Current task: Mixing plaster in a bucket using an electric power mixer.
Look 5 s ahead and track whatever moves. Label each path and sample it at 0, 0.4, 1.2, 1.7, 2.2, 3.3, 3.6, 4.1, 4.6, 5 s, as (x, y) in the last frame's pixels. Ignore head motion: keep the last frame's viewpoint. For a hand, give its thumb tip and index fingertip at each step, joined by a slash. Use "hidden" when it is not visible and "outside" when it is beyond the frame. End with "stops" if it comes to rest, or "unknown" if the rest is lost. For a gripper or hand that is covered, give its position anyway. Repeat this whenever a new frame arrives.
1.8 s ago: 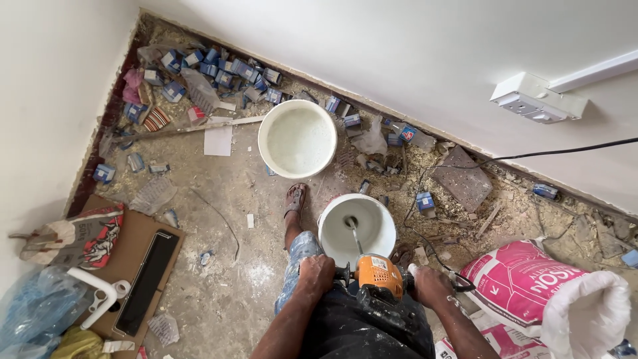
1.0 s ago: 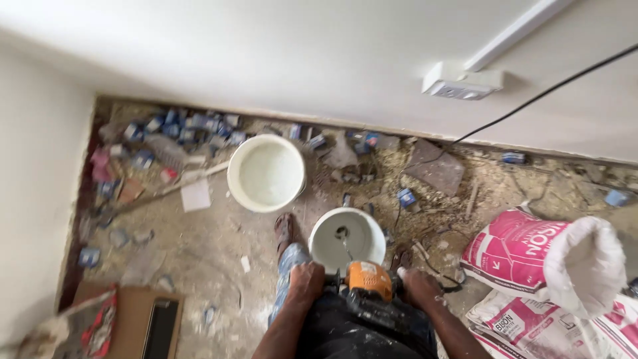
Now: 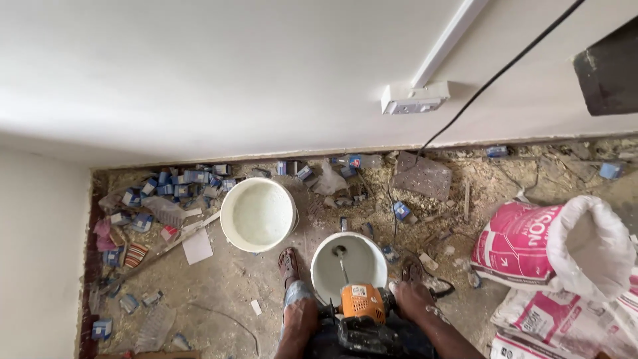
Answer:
orange and black electric power mixer: (363, 304) (366, 312) (369, 306) (372, 306) stops
left hand: (313, 309)/(312, 309) (319, 326)/(316, 325) (323, 321)/(322, 323) (327, 323)/(325, 323) stops
right hand: (404, 296)/(403, 294) (409, 304)/(407, 297) (413, 298)/(409, 290) (416, 297)/(413, 291) (421, 304)/(419, 296) (414, 297)/(414, 294) (417, 301)/(414, 296) (420, 307)/(421, 304) stops

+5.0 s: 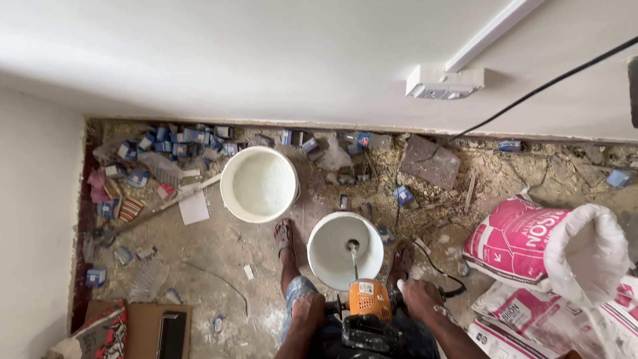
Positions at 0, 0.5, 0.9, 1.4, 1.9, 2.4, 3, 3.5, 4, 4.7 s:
orange and black electric power mixer: (369, 300) (369, 302) (372, 307) (366, 311) (361, 309) (368, 307) (367, 305) (361, 305) (357, 301) (350, 293)
left hand: (322, 309)/(319, 309) (323, 313)/(320, 310) (322, 311)/(319, 310) (317, 312)/(315, 312) (311, 313)/(309, 315) (319, 317)/(317, 318) (320, 319)/(318, 317) (315, 327)/(313, 325) (317, 341)/(315, 334) (300, 306)/(299, 306)
right hand: (413, 301)/(412, 298) (412, 300)/(412, 299) (414, 304)/(412, 300) (407, 311)/(405, 301) (404, 309)/(403, 297) (410, 300)/(407, 295) (402, 298)/(400, 291) (393, 297)/(389, 286) (387, 288)/(392, 276) (377, 284)/(383, 277)

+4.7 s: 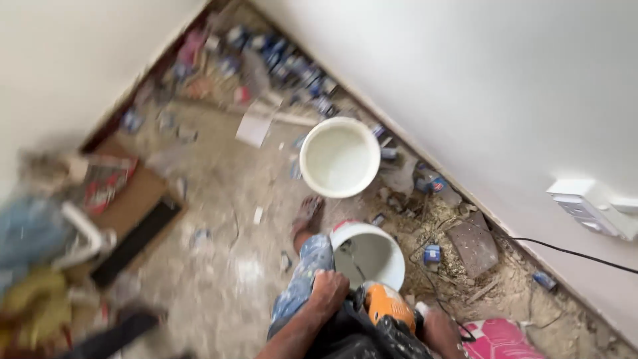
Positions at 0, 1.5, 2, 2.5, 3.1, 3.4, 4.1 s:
orange and black electric power mixer: (390, 308) (357, 310) (372, 302) (376, 303) (376, 307) (373, 303) (373, 301)
left hand: (341, 283)/(340, 282) (325, 248)/(327, 243) (357, 249)/(360, 243) (368, 253)/(369, 245) (366, 252)/(368, 245) (368, 249)/(366, 244) (367, 246)/(365, 242)
right hand: (416, 319)/(425, 318) outside/(381, 358) (374, 349)/(379, 349) (375, 346)/(377, 349) (378, 349)/(381, 352) (371, 345)/(376, 355) (376, 344)/(378, 348)

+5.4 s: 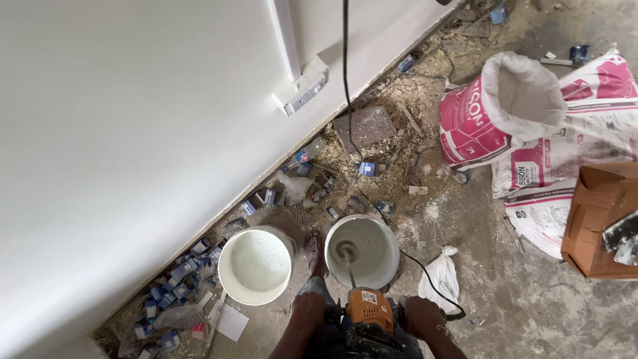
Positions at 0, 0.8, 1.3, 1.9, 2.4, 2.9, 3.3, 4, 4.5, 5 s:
orange and black electric power mixer: (370, 309) (364, 289) (366, 281) (381, 280) (391, 285) (389, 293) (387, 304) (381, 309) stops
left hand: (318, 308)/(315, 308) (314, 293)/(312, 294) (319, 288)/(316, 288) (332, 287)/(328, 287) (340, 287)/(338, 287) (338, 291)/(335, 291) (336, 298)/(333, 299) (331, 304)/(328, 304) (330, 304)/(327, 304) (326, 305)/(323, 305)
right hand: (404, 318)/(411, 312) (397, 290)/(404, 287) (400, 280)/(407, 277) (411, 279)/(424, 277) (425, 284)/(430, 280) (423, 297)/(430, 292) (423, 309)/(428, 303) (417, 319)/(426, 315) (415, 319)/(425, 314) (413, 313)/(418, 308)

